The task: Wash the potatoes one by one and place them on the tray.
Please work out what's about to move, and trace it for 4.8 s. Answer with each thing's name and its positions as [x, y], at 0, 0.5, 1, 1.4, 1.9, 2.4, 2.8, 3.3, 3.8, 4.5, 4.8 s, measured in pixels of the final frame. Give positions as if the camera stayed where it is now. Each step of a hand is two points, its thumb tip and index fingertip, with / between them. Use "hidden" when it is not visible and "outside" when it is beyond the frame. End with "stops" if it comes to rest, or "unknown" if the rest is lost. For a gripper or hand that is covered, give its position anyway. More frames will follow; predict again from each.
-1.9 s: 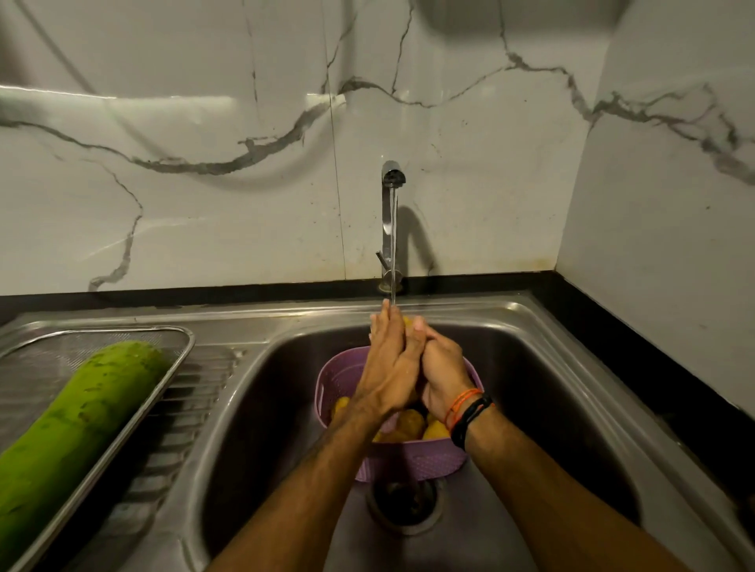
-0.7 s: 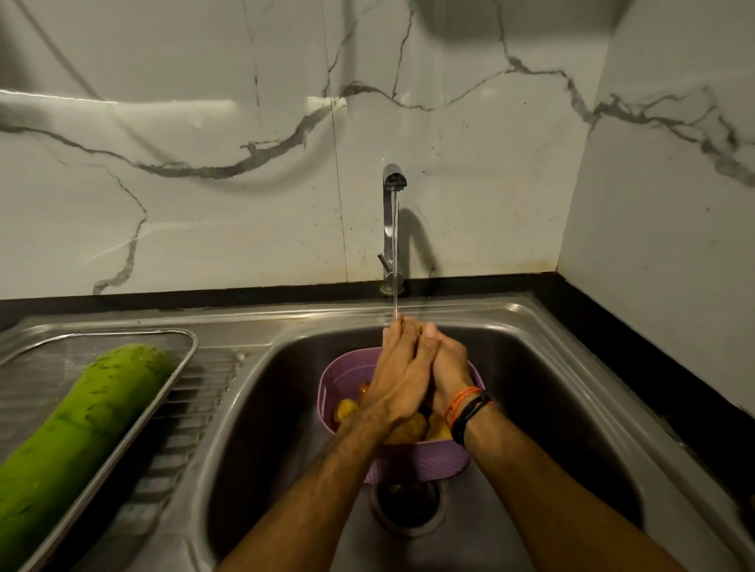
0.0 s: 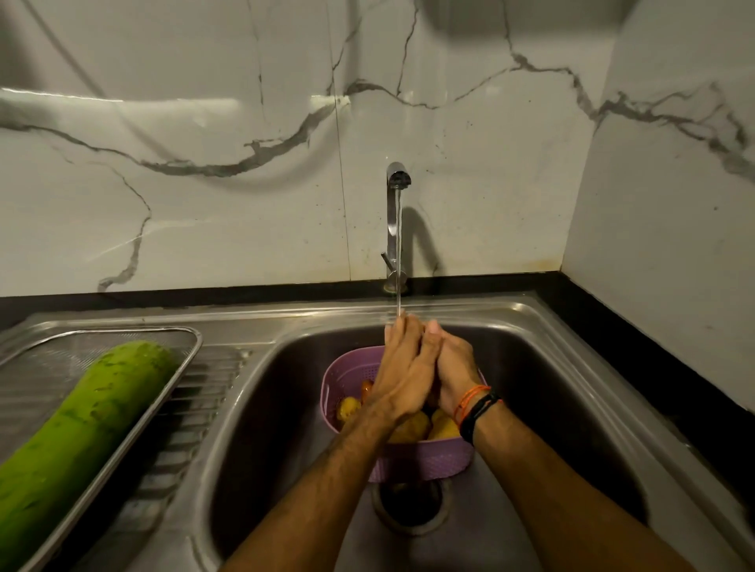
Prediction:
knobbly yellow potato: hidden hidden [400, 345] [396, 343] [363, 362] [323, 410] [316, 307] [294, 373] [36, 368] [16, 414] [8, 433]
left hand: [439, 326]/[419, 315] [421, 321]/[401, 307] [379, 313]/[402, 336] [348, 320]/[383, 334] [362, 322]/[379, 334] [338, 441]/[328, 407] [343, 330]/[326, 294] [306, 409]/[294, 373] [53, 413]/[24, 376] [23, 433]/[21, 382] [158, 343]/[148, 299]
right hand: [415, 325]/[399, 329] [407, 331]/[391, 329] [407, 344]/[395, 331] [418, 336]/[400, 336] [415, 322]/[394, 328] [351, 439]/[352, 425] [360, 443]/[364, 425] [342, 427]/[340, 432] [96, 404]/[107, 365] [80, 405]/[92, 372] [208, 352]/[213, 321]

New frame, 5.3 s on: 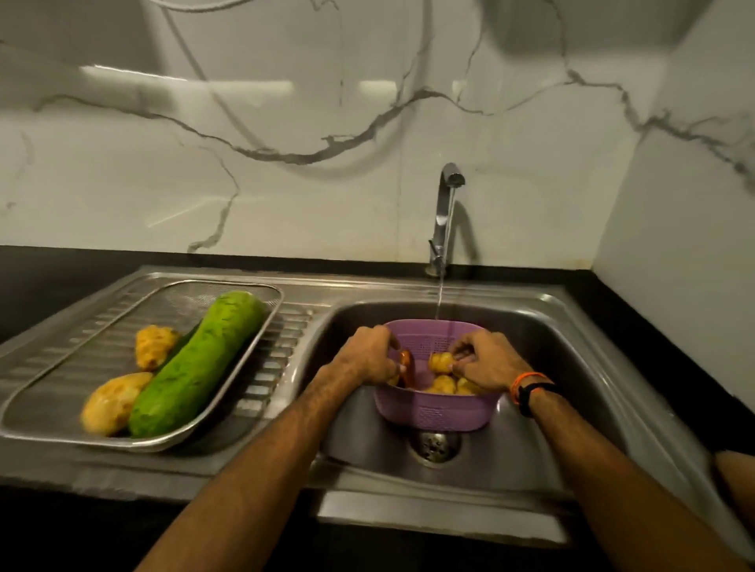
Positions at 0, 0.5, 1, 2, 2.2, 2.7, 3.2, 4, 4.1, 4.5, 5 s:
smooth oval yellow potato: hidden hidden [435, 351] [440, 310] [438, 310] [433, 310] [435, 313] [439, 314] [440, 313] [434, 307] [435, 314]
left hand: [404, 372]/[393, 346] [449, 393]/[433, 383] [425, 357]/[437, 352] [435, 311]/[439, 298] [430, 308]/[436, 297] [424, 308]/[435, 301] [427, 308]/[437, 304] [440, 313]/[444, 296] [441, 310]/[446, 301] [429, 314]/[438, 299] [431, 318]/[435, 301]
right hand: [451, 368]/[451, 360] [466, 372]/[464, 367] [462, 368]/[458, 361] [438, 331]/[440, 286] [438, 331]/[438, 283] [431, 330]/[436, 288] [431, 332]/[436, 289] [434, 334]/[431, 301] [437, 332]/[435, 299] [432, 324]/[437, 289] [432, 331]/[437, 289]

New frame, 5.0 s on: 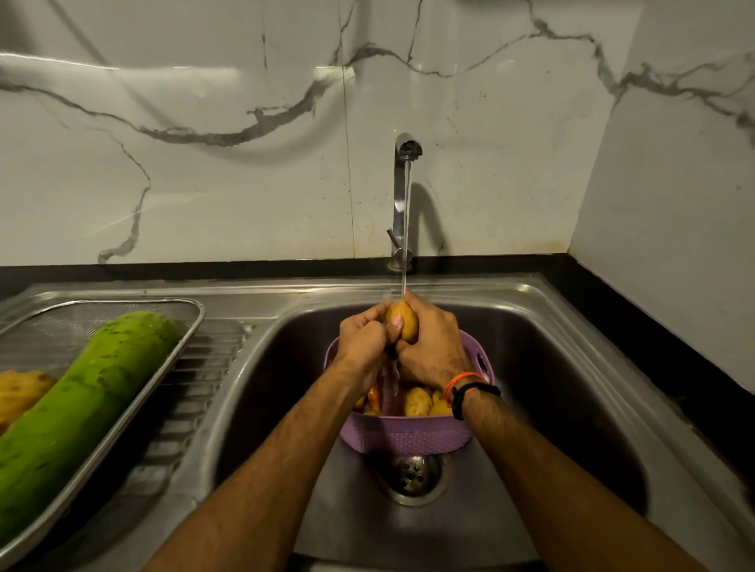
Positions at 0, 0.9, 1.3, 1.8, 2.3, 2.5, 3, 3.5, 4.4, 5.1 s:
left hand: [396, 325]/[399, 303] [397, 325]/[406, 306] [400, 318]/[397, 300] [401, 321]/[405, 310] [393, 310]/[388, 295] [396, 314]/[394, 295] stops
right hand: [398, 340]/[401, 289] [399, 339]/[399, 294] [399, 330]/[397, 298] [400, 333]/[408, 295] [396, 332]/[393, 293] [399, 339]/[398, 292] [397, 332]/[392, 302] [400, 336]/[407, 291] [402, 338]/[396, 297] [403, 325]/[398, 298]

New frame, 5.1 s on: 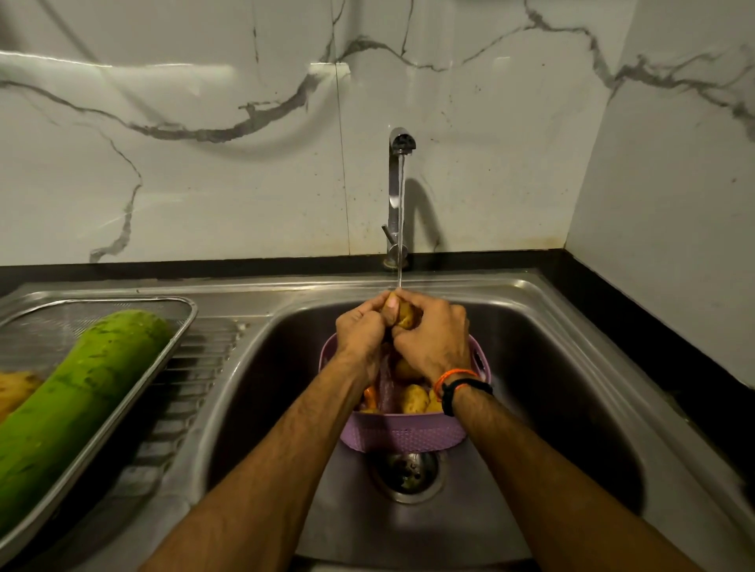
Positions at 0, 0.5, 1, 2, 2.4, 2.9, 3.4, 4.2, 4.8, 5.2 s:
left hand: [396, 307]/[396, 295] [392, 308]/[386, 301] [396, 317]/[400, 306] [393, 318]/[386, 292] [394, 315]/[387, 290] [393, 309]/[395, 306] [389, 315]/[398, 298] [387, 321]/[398, 302] [392, 318]/[399, 297] [395, 317]/[403, 295]
right hand: [398, 321]/[393, 295] [396, 334]/[401, 304] [393, 330]/[397, 290] [385, 324]/[404, 287] [388, 319]/[408, 285] [383, 325]/[402, 289] [393, 327]/[399, 281] [382, 336]/[399, 285] [388, 337]/[399, 287] [394, 332]/[399, 288]

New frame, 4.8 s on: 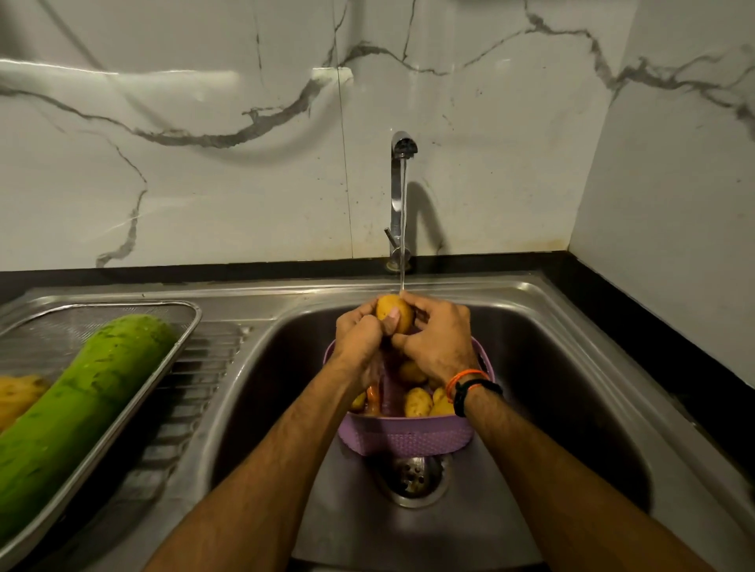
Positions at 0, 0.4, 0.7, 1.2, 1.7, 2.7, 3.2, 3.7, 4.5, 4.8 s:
left hand: [395, 322]/[402, 300] [398, 320]/[406, 298] [396, 321]/[404, 298] [402, 318]/[402, 296] [398, 307]/[407, 304] [400, 318]/[408, 298] [392, 317]/[401, 300] [385, 316]/[392, 301] [390, 307]/[399, 296] [395, 312]/[393, 302]

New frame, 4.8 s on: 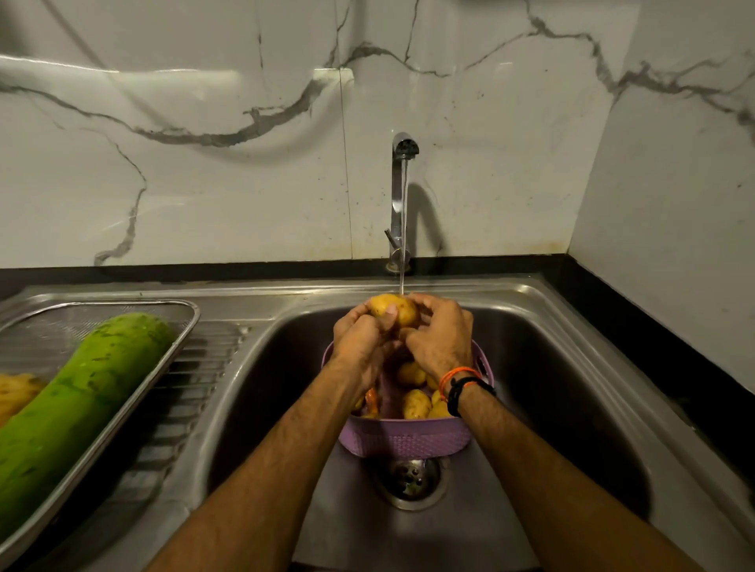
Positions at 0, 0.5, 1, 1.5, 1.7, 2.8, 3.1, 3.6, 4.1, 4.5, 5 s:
right hand: [402, 337]/[405, 296] [391, 341]/[401, 287] [398, 332]/[399, 295] [391, 330]/[404, 291] [391, 333]/[400, 287] [383, 331]/[404, 295] [399, 332]/[403, 292] [399, 337]/[402, 288] [395, 331]/[402, 295] [404, 334]/[402, 299] [399, 328]/[398, 297]

